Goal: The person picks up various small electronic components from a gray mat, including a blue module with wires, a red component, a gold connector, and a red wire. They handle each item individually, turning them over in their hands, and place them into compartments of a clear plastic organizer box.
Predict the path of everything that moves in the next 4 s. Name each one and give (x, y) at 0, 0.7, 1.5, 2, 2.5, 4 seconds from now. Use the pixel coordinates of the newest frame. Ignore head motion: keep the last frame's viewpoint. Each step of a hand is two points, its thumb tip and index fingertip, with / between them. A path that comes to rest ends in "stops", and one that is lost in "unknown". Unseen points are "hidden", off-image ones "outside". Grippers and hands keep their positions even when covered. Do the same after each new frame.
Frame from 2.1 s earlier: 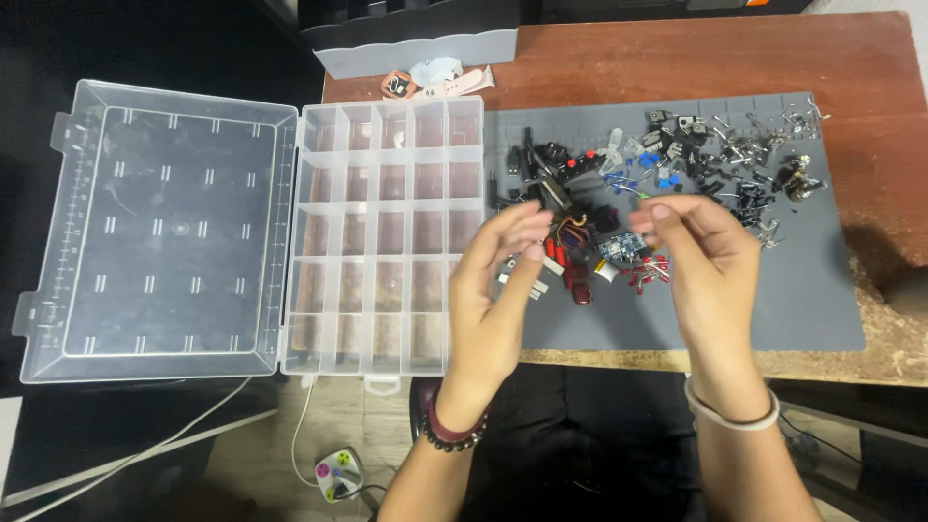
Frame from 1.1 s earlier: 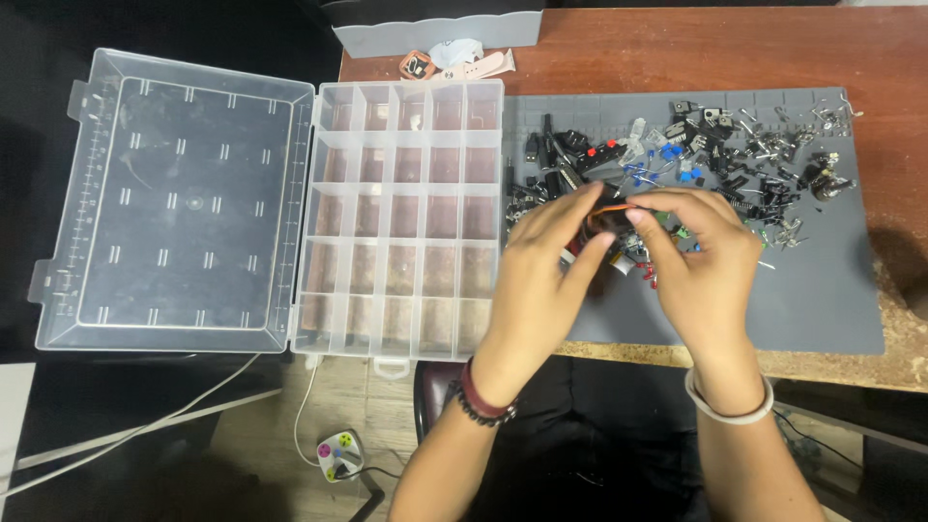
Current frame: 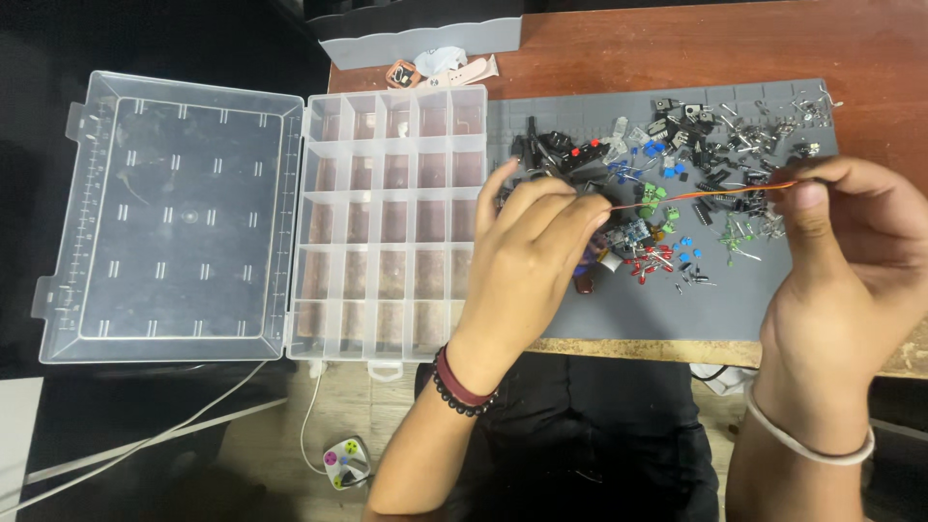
blue micro servo with orange cable: (609, 210) (537, 204) (526, 211) (595, 223) (597, 228) (517, 237)
left hand: (595, 208)/(598, 213) (521, 211)/(526, 210) (514, 221)/(526, 210) (586, 235)/(593, 215) (596, 243)/(601, 230) (501, 251)/(508, 235)
right hand: (799, 179)/(817, 176) (852, 173)/(849, 174) (901, 178)/(890, 159) (592, 239)/(642, 160) (635, 210)/(638, 198) (845, 161)/(841, 180)

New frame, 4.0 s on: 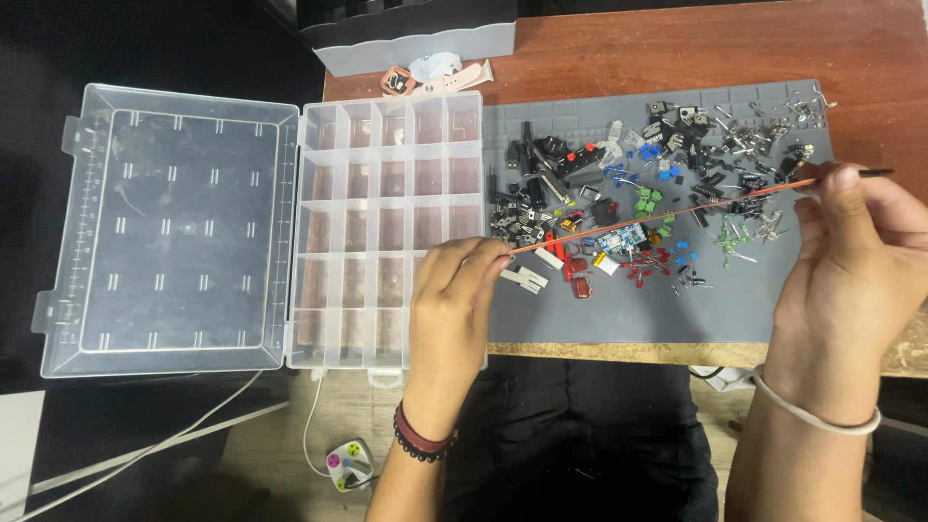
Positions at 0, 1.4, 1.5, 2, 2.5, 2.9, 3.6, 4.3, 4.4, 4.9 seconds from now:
blue micro servo with orange cable: (515, 252) (562, 263) (569, 269) (581, 289) (590, 287) (603, 279) (588, 257) (575, 251) (572, 251) (587, 270)
left hand: (499, 262)/(506, 246) (569, 279)/(568, 246) (578, 285)/(579, 257) (581, 301)/(570, 235) (591, 309)/(585, 265) (593, 300)/(593, 272) (579, 275)/(568, 247) (578, 271)/(567, 242) (576, 269)/(565, 240) (578, 289)/(587, 262)
right hand: (840, 168)/(836, 187) (612, 241)/(613, 221) (612, 238)/(605, 223) (598, 251)/(580, 246) (618, 256)/(594, 251) (617, 244)/(616, 247) (594, 271)/(588, 259) (580, 270)/(575, 277) (579, 272)/(572, 279) (623, 286)/(610, 299)

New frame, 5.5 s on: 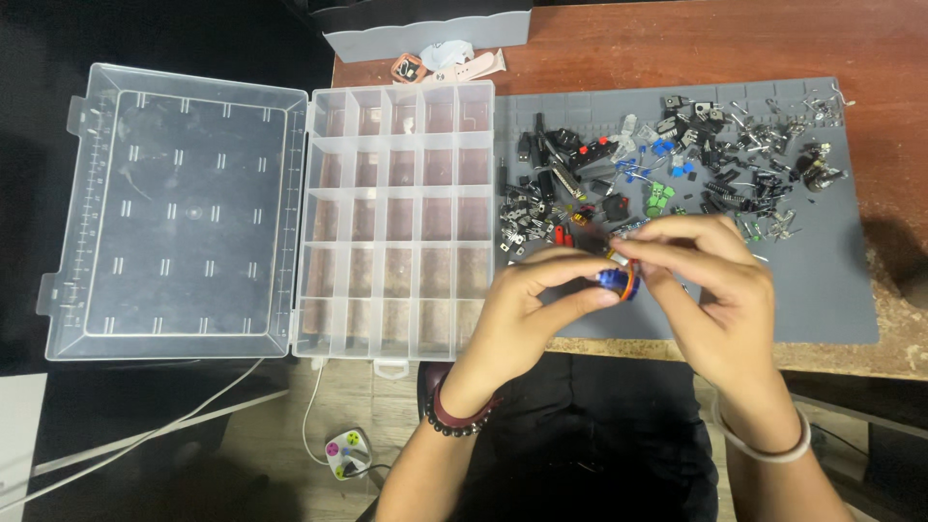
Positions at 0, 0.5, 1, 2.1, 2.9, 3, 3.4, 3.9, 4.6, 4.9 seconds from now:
blue micro servo with orange cable: (618, 281) (613, 263) (606, 251) (613, 268) (603, 273) (603, 273) (618, 290) (613, 273) (601, 271) (605, 268)
left hand: (611, 298)/(620, 272) (625, 286)/(603, 248) (613, 268)/(608, 242) (600, 288)/(610, 256) (600, 294)/(608, 261) (600, 295)/(608, 260) (615, 309)/(617, 282) (609, 281)/(603, 259) (608, 280)/(603, 251) (604, 278)/(604, 251)
right hand: (643, 256)/(618, 246) (624, 272)/(610, 267) (614, 270)/(600, 298) (654, 293)/(616, 280) (615, 290)/(624, 276) (618, 285)/(624, 274) (637, 287)/(622, 272) (609, 289)/(609, 276) (609, 277)/(602, 274) (608, 272)/(604, 267)

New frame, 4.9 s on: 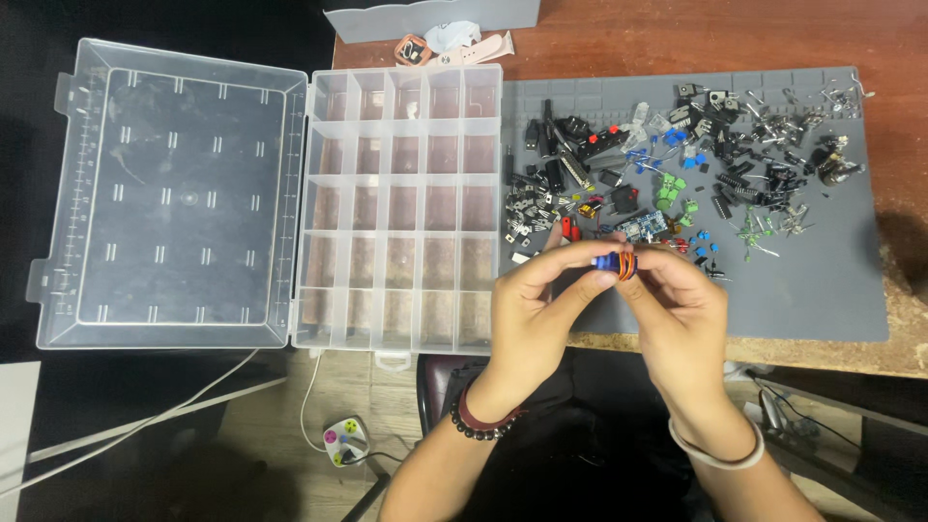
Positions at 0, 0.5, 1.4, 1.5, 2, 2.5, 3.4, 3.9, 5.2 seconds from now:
blue micro servo with orange cable: (615, 262) (587, 233) (617, 283) (621, 288) (642, 302) (618, 279) (626, 293) (619, 297) (599, 290)
left hand: (615, 273)/(617, 245) (589, 251)/(581, 221) (613, 301)/(620, 270) (617, 303)/(626, 278) (647, 328)/(646, 287) (625, 295)/(626, 270) (602, 305)/(623, 287) (593, 302)/(613, 295) (594, 300)/(587, 281)
right hand: (617, 265)/(613, 261) (594, 304)/(579, 301) (639, 276)/(648, 276) (638, 265)/(645, 273) (656, 231)/(675, 294) (639, 270)/(662, 241) (628, 271)/(630, 278) (616, 274)/(624, 265) (600, 297)/(585, 278)

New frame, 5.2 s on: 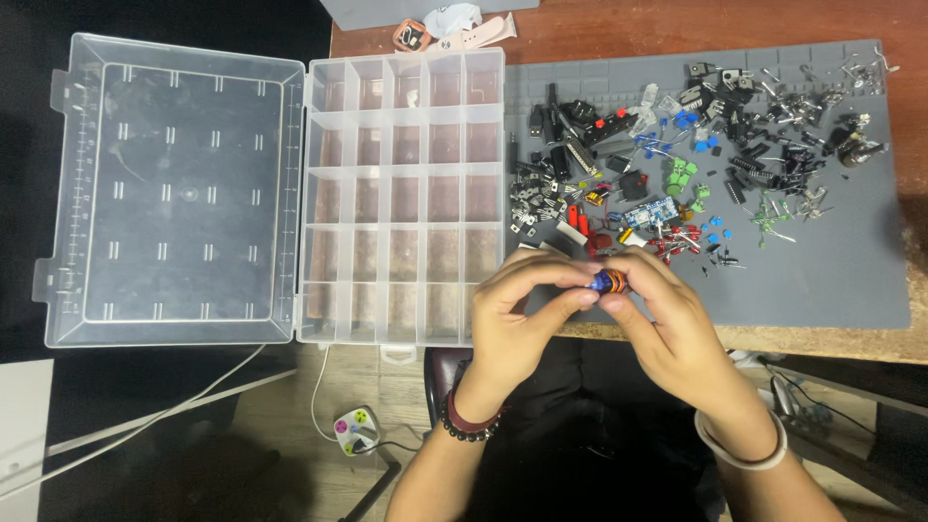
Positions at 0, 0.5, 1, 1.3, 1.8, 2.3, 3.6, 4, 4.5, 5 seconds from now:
blue micro servo with orange cable: (608, 281) (595, 282) (590, 283) (587, 283) (567, 292) (477, 316) (488, 323) (494, 331) (490, 327) (489, 320)
small red and black module: (602, 187) (602, 187) (602, 187) (602, 187) (602, 187) (602, 187) (602, 187) (602, 187) (601, 191) (627, 194)
left hand: (603, 292)/(595, 272) (599, 305)/(602, 258) (600, 298)/(587, 266) (595, 295)/(589, 263) (580, 309)/(573, 273) (478, 321)/(480, 315) (457, 320)/(473, 332) (459, 328)/(477, 343) (483, 330)/(492, 325) (522, 299)/(520, 285)
right hand: (609, 289)/(593, 268) (603, 286)/(593, 305) (594, 296)/(600, 307) (591, 298)/(593, 305) (590, 308)/(580, 310) (638, 280)/(623, 284) (631, 246)/(629, 242) (627, 217)/(620, 206) (610, 206)/(597, 186) (627, 208)/(632, 184)

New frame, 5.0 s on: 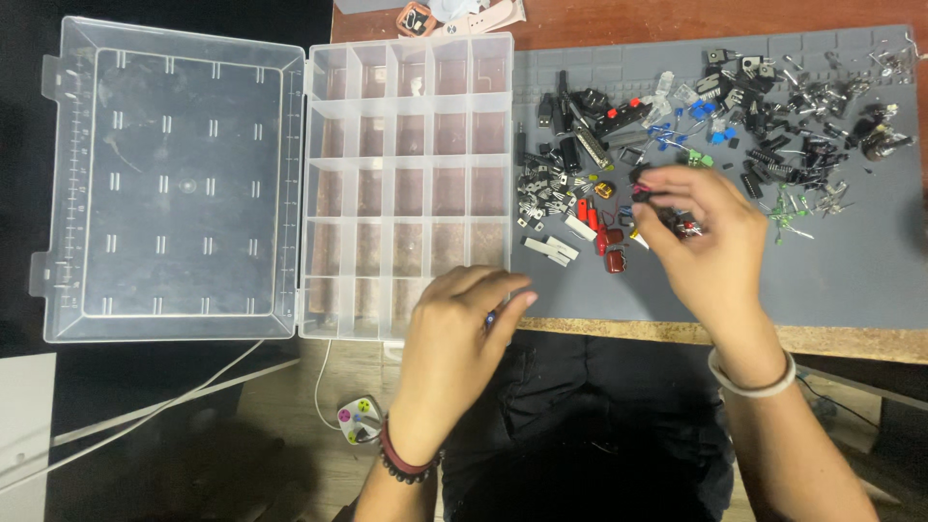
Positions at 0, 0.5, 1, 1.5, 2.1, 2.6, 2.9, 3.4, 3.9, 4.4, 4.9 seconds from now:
small red and black module: (641, 190) (648, 263) (644, 259) (644, 257) (639, 264) (644, 259) (646, 260) (642, 268) stops
left hand: (531, 300)/(528, 285) (632, 271)/(637, 248) (622, 260)/(631, 251) (628, 269)/(633, 254) (619, 267)/(626, 256) (623, 268)/(636, 251) (627, 271)/(636, 248) (639, 278)/(638, 256) (632, 277)/(642, 253) (632, 285)/(644, 262) (623, 277)/(633, 262)
right hand: (640, 204)/(646, 180) (649, 271)/(670, 237) (644, 277)/(648, 262) (657, 264)/(646, 244) (649, 275)/(642, 254) (656, 269)/(646, 244) (654, 270)/(650, 246) (648, 281)/(654, 254) (646, 287)/(662, 259) (648, 285)/(659, 267) (642, 288)/(650, 270)

